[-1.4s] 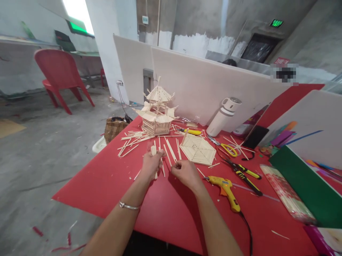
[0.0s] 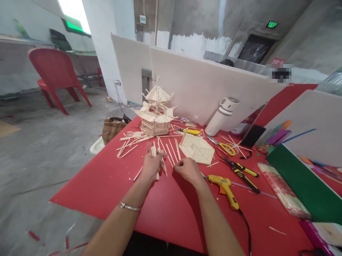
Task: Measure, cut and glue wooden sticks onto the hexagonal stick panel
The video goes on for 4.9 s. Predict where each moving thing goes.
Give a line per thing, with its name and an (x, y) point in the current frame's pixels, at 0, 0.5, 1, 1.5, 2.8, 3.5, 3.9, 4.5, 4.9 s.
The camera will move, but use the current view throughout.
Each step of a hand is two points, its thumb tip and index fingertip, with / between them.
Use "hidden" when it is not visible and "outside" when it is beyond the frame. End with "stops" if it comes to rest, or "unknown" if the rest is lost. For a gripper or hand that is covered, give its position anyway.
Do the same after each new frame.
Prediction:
bundle of wooden sticks: (154, 154) (156, 152) (163, 155) hidden (120, 168) stops
black and yellow snips: (238, 170) (238, 170) (238, 170) (238, 170) (238, 170) (238, 170) (226, 169) (198, 167) (190, 169)
single wooden stick: hidden hidden hidden (167, 154) (167, 154) (168, 159) (175, 149) (173, 147) (168, 146)
left hand: (166, 150)/(161, 155) (166, 149)/(164, 155) (172, 155)/(166, 160) unknown
right hand: (178, 168)/(177, 172) (169, 168)/(166, 170) (177, 166)/(175, 160) (178, 167)/(174, 161) (178, 166)/(179, 165) (211, 163)/(208, 160) unknown

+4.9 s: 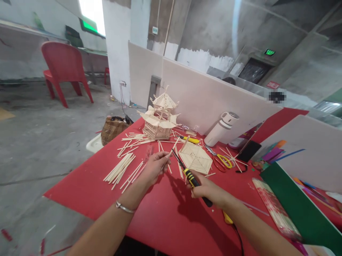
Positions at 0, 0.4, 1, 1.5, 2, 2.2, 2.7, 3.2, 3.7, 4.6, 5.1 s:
black and yellow snips: (190, 176) (187, 171) (186, 170) (185, 170) (185, 170) (185, 170) (185, 171) (192, 180) (187, 173) stops
single wooden stick: (171, 151) (172, 153) (173, 157) stops
left hand: (172, 155)/(171, 157) (174, 157)/(172, 160) (176, 158)/(175, 161) (174, 159)/(174, 163) (176, 160)/(173, 163) (174, 159)/(173, 167) (173, 158)/(172, 166) (175, 158)/(172, 168) (174, 158)/(173, 165) (175, 160)/(173, 167) (178, 162)/(176, 165)
right hand: (194, 195)/(185, 179) (194, 190)/(185, 164) (193, 190)/(188, 162) (192, 189)/(189, 160) (192, 191)/(187, 163) (192, 191)/(187, 163) (192, 192)/(186, 163) (198, 204)/(190, 189) (195, 195)/(187, 167) (193, 194)/(187, 164) (192, 194)/(187, 168)

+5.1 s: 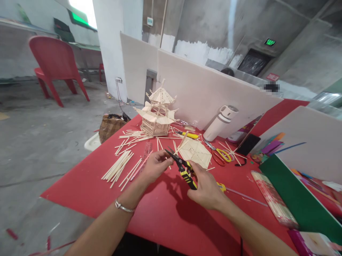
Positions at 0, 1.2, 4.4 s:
black and yellow snips: (184, 169) (190, 177) hidden
left hand: (176, 158)/(174, 161) (173, 155)/(169, 164) (170, 153)/(167, 152)
right hand: (191, 189)/(185, 164) (195, 198)/(186, 182) unknown

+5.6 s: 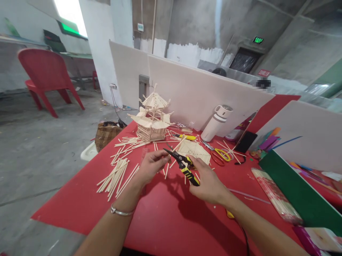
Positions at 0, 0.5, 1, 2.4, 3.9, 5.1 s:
black and yellow snips: (185, 166) (185, 166) (185, 168) (187, 172) (190, 184) (244, 169)
short wooden stick: hidden hidden hidden hidden (156, 150) (205, 176)
left hand: (172, 158)/(171, 161) (172, 159)/(172, 161) (174, 159)/(173, 162) (176, 162)/(175, 165) (166, 153)/(164, 157) (211, 162)/(205, 165)
right hand: (193, 185)/(187, 156) (193, 185)/(187, 155) (192, 188)/(185, 160) (195, 193)/(187, 164) (196, 206)/(191, 193) (237, 175)/(242, 172)

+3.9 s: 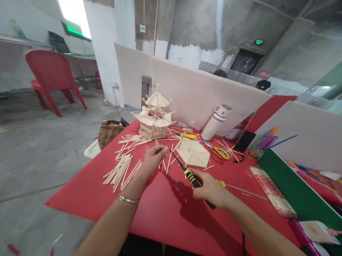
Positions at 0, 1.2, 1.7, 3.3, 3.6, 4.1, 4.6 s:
bundle of wooden sticks: (119, 171) (119, 171) (119, 171) (119, 171) (119, 171) (119, 174) (129, 168)
black and yellow snips: (190, 176) (240, 165) (241, 156) (237, 167) stops
short wooden stick: (158, 145) (204, 171) (225, 156) (136, 141) (128, 145) hidden hidden
left hand: (168, 148)/(166, 152) (210, 157)/(204, 161) (231, 159)/(228, 162) (141, 143)/(142, 145) (132, 143)/(132, 149) (123, 160)/(117, 162) (137, 175)/(126, 168)
right hand: (195, 196)/(191, 184) (236, 172)/(240, 169) (230, 159)/(239, 153) unknown

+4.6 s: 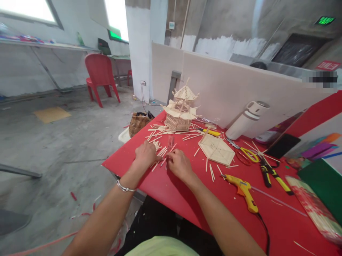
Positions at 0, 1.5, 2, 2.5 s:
bundle of wooden sticks: (157, 149) (163, 143) (187, 141) (203, 135)
clear plastic ruler: (171, 145) (172, 146) (190, 153) (249, 153)
thin pink pencil: (167, 156) (163, 153) (190, 155) (253, 156)
left hand: (162, 157)/(153, 150) (166, 151)/(163, 151) (195, 150)/(190, 149) (212, 135)/(205, 141)
right hand: (169, 158)/(166, 158) (169, 150)/(171, 151) (199, 142)/(195, 148) (249, 145)/(249, 151)

